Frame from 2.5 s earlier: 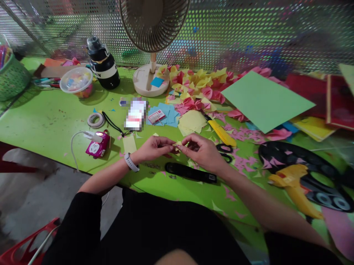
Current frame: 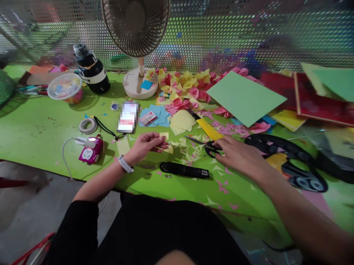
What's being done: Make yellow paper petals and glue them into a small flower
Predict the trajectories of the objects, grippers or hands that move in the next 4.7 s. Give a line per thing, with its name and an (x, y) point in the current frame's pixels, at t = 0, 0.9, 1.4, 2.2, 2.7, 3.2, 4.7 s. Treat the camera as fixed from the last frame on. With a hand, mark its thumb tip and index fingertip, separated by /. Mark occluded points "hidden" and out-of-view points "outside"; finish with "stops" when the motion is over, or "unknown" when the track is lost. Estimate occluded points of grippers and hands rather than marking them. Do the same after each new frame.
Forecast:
black-handled scissors: (207, 146) (181, 145) (178, 148) (178, 149) (178, 148) (180, 150) (186, 147)
right hand: (213, 155)/(213, 151) (179, 155)/(185, 151) (175, 158)/(181, 154) (175, 158)/(181, 156) (174, 157)/(182, 156) (177, 159)/(185, 158) (183, 155)/(191, 153)

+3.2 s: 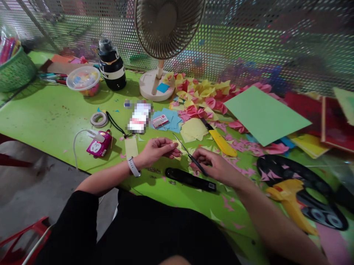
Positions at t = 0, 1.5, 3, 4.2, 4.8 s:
small yellow paper petal: (178, 145) (176, 146) (182, 152) (175, 153) (180, 151)
black-handled scissors: (191, 157) (199, 155) hidden (229, 164) (229, 164)
left hand: (179, 145)/(177, 149) (177, 144)/(174, 144) (181, 155)/(184, 147) (169, 154)/(166, 149) (179, 150)/(182, 143)
right hand: (186, 166)/(194, 165) (195, 162)/(201, 162) (184, 148)/(184, 149) (178, 154)/(181, 156) (184, 151)/(186, 155)

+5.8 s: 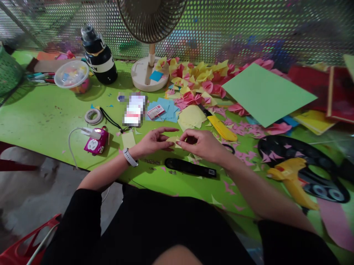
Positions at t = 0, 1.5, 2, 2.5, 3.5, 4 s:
black stapler: (190, 168) (190, 168) (190, 168) (190, 168) (189, 154) (196, 152)
left hand: (175, 145)/(179, 131) (174, 139)/(173, 133) (174, 138)/(171, 135) (174, 138)/(170, 139) (167, 138)/(165, 140) (170, 144)/(167, 145)
right hand: (175, 144)/(181, 146) (178, 137)/(176, 129) (178, 137)/(177, 129) (179, 136)/(177, 129) (186, 155)/(182, 147) (195, 154)/(188, 147)

